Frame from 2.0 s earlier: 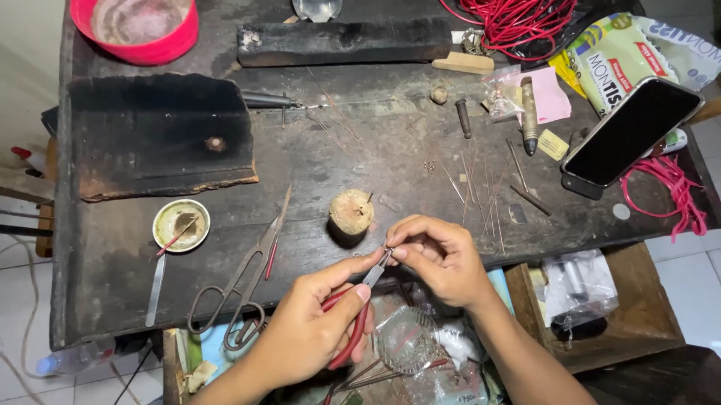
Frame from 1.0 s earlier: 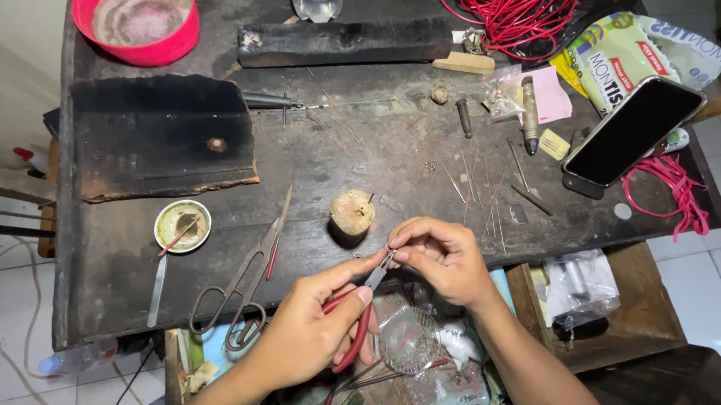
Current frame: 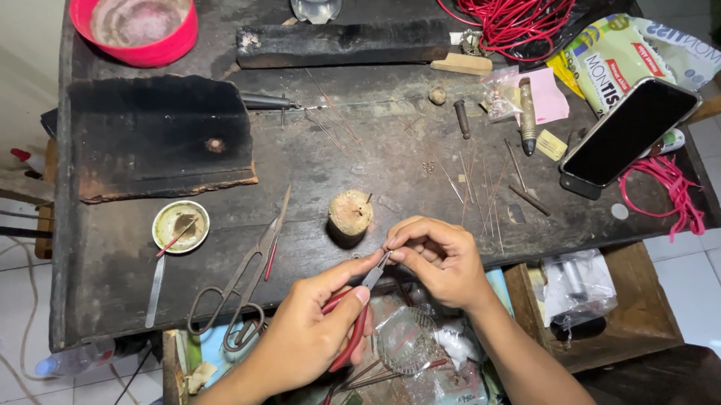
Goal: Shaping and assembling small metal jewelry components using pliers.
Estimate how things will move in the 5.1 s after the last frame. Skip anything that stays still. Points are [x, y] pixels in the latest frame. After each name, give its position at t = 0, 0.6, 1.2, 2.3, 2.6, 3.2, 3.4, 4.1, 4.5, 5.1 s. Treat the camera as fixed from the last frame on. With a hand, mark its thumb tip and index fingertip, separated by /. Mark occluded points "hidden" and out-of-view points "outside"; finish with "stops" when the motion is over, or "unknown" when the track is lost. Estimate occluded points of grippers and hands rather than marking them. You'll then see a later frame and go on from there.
red-handled pliers: [356, 308] [331, 295] [331, 304] [323, 396] [335, 404] [368, 400] stops
large rusty metal scissors: [249, 276] [249, 276] [249, 276] [249, 276] [249, 276] [228, 284] [229, 327] [370, 372] [365, 364] [363, 362]
small copper wire jewelry piece: [389, 251] [392, 268] [379, 289] [398, 289] [393, 280] [411, 295] [419, 294] [406, 302] [401, 300] [399, 297]
left hand: [364, 294]/[388, 255] [369, 290]/[364, 279] [362, 294]/[364, 287] [333, 396]/[335, 378] outside/[343, 380] [223, 334]/[203, 314] [227, 372]/[213, 346] outside [355, 404]/outside outside/[361, 389]
right hand: [393, 252]/[393, 249] [394, 277]/[407, 274] [377, 298]/[399, 281] [393, 297]/[402, 285] [395, 286]/[397, 275] [411, 299]/[419, 290] [420, 301]/[427, 291] [404, 309]/[414, 301] [400, 307]/[412, 300] [399, 304]/[410, 300]

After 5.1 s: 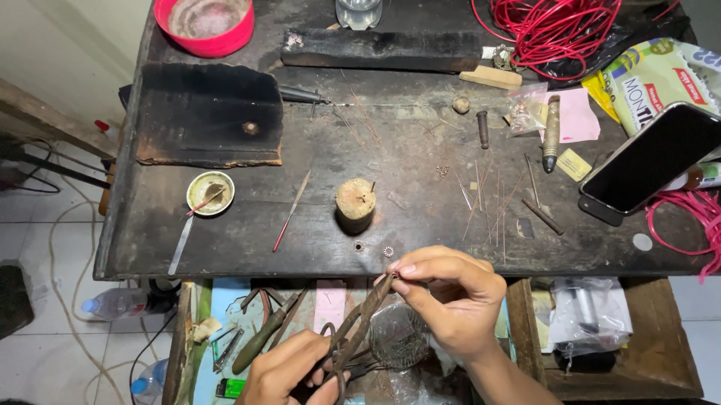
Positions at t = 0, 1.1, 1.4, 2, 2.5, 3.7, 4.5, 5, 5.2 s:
left hand: [338, 374]/[350, 360] [338, 364]/[344, 364] [338, 369]/[330, 377] [340, 364]/[329, 374] [337, 364]/[343, 367] [342, 363]/[330, 377] [346, 363]/[339, 367] [343, 364]/[329, 374] [344, 364]/[332, 374]

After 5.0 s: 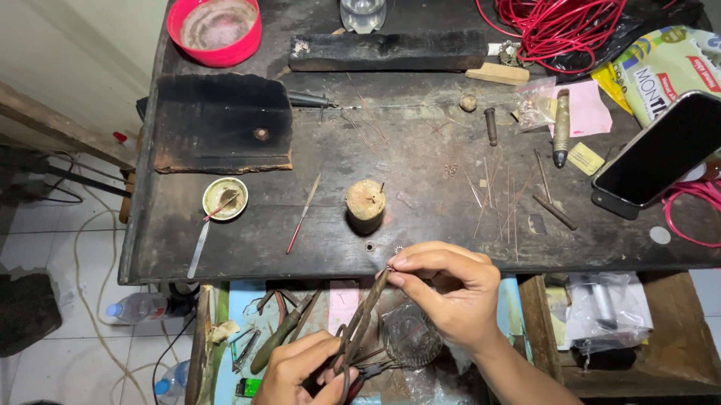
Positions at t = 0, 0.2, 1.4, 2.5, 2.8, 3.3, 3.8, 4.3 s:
large rusty metal scissors: [356, 328] [356, 329] [354, 330] [354, 329] [354, 329] [344, 327] stops
small copper wire jewelry piece: [390, 269] [389, 269] [387, 269] [387, 269] [387, 269] [406, 266] [410, 268] [405, 273]
left hand: [352, 365]/[338, 375] [353, 364]/[341, 374] [354, 364]/[353, 366] [350, 365]/[347, 369] [346, 364]/[339, 372] [329, 361]/[337, 370] [311, 369]/[304, 341] [318, 373]/[318, 342]
right hand: [388, 275]/[398, 270] [388, 276]/[397, 272] [387, 277]/[396, 267] [387, 276]/[396, 274] [387, 276]/[395, 272] [400, 274]/[414, 269] [409, 277]/[419, 267] [404, 281]/[411, 273]

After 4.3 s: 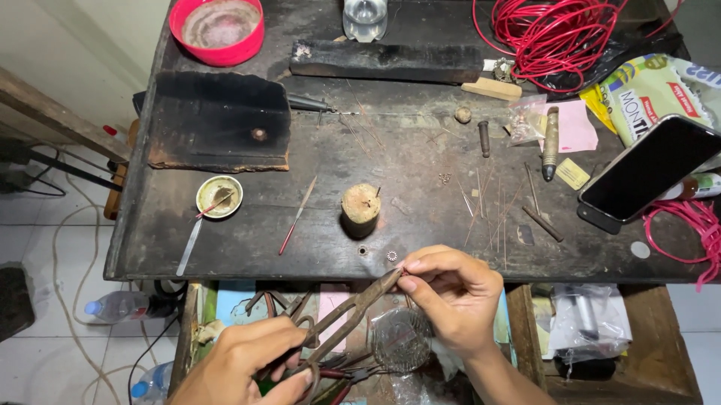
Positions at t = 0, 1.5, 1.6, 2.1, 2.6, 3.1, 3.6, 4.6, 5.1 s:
left hand: [312, 370]/[312, 339] [313, 371]/[317, 362] [314, 369]/[316, 362] [309, 365]/[309, 349] [312, 368]/[309, 348] [309, 365]/[306, 342] [309, 367]/[301, 350] [306, 367]/[314, 356] [309, 363]/[301, 349]

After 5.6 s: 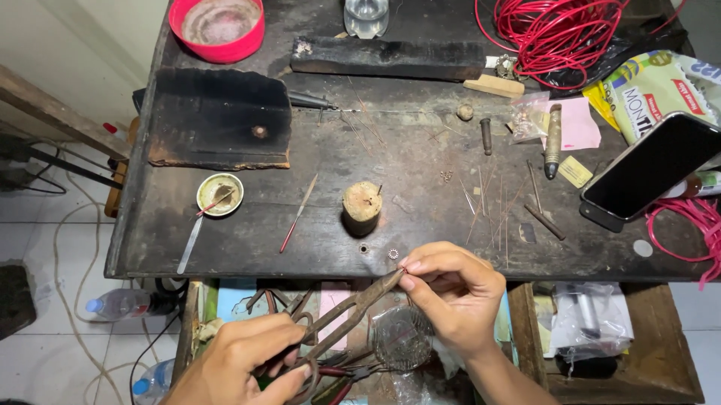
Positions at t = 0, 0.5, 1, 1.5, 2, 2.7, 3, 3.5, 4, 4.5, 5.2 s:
large rusty metal scissors: [338, 320] [337, 320] [338, 320] [337, 320] [335, 316] [296, 336] [301, 336] hidden hidden hidden hidden
small copper wire jewelry piece: [404, 270] [403, 270] [403, 268] [399, 268] [401, 267] [409, 264] [412, 267] [386, 286] [376, 288] stops
left hand: [310, 364]/[303, 345] [307, 365]/[298, 349] [309, 360]/[293, 351] [313, 360]/[293, 359] [309, 360]/[307, 340] [289, 360]/[268, 355] [304, 365]/[275, 364] [378, 305]/[374, 295] [363, 302]/[370, 291] [361, 301]/[369, 289] [362, 295]/[368, 288]
right hand: [401, 276]/[412, 274] [401, 275]/[410, 275] [402, 274]/[410, 273] [397, 272]/[407, 273] [400, 273]/[409, 273] [413, 270]/[429, 264] [418, 272]/[429, 264] [392, 289]/[399, 289] [382, 291]/[384, 290] stops

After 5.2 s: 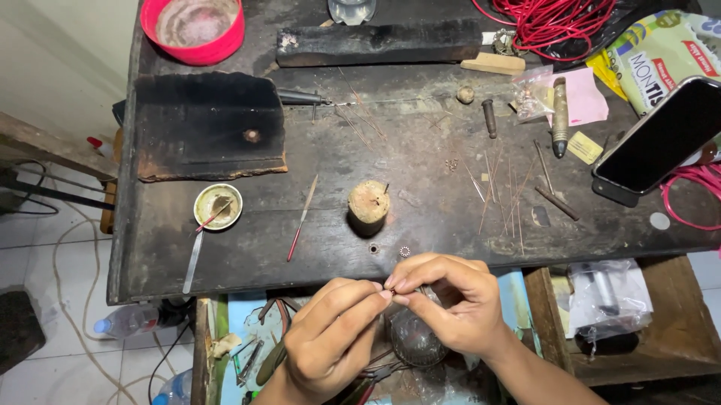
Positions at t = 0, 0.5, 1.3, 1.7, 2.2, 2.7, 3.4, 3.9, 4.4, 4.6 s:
left hand: [380, 305]/[386, 297] [380, 309]/[387, 299] [372, 306]/[385, 298] [372, 301]/[382, 295] [381, 300]/[380, 292] [378, 293]/[377, 288] [375, 296]/[376, 286] [376, 305]/[377, 291] stops

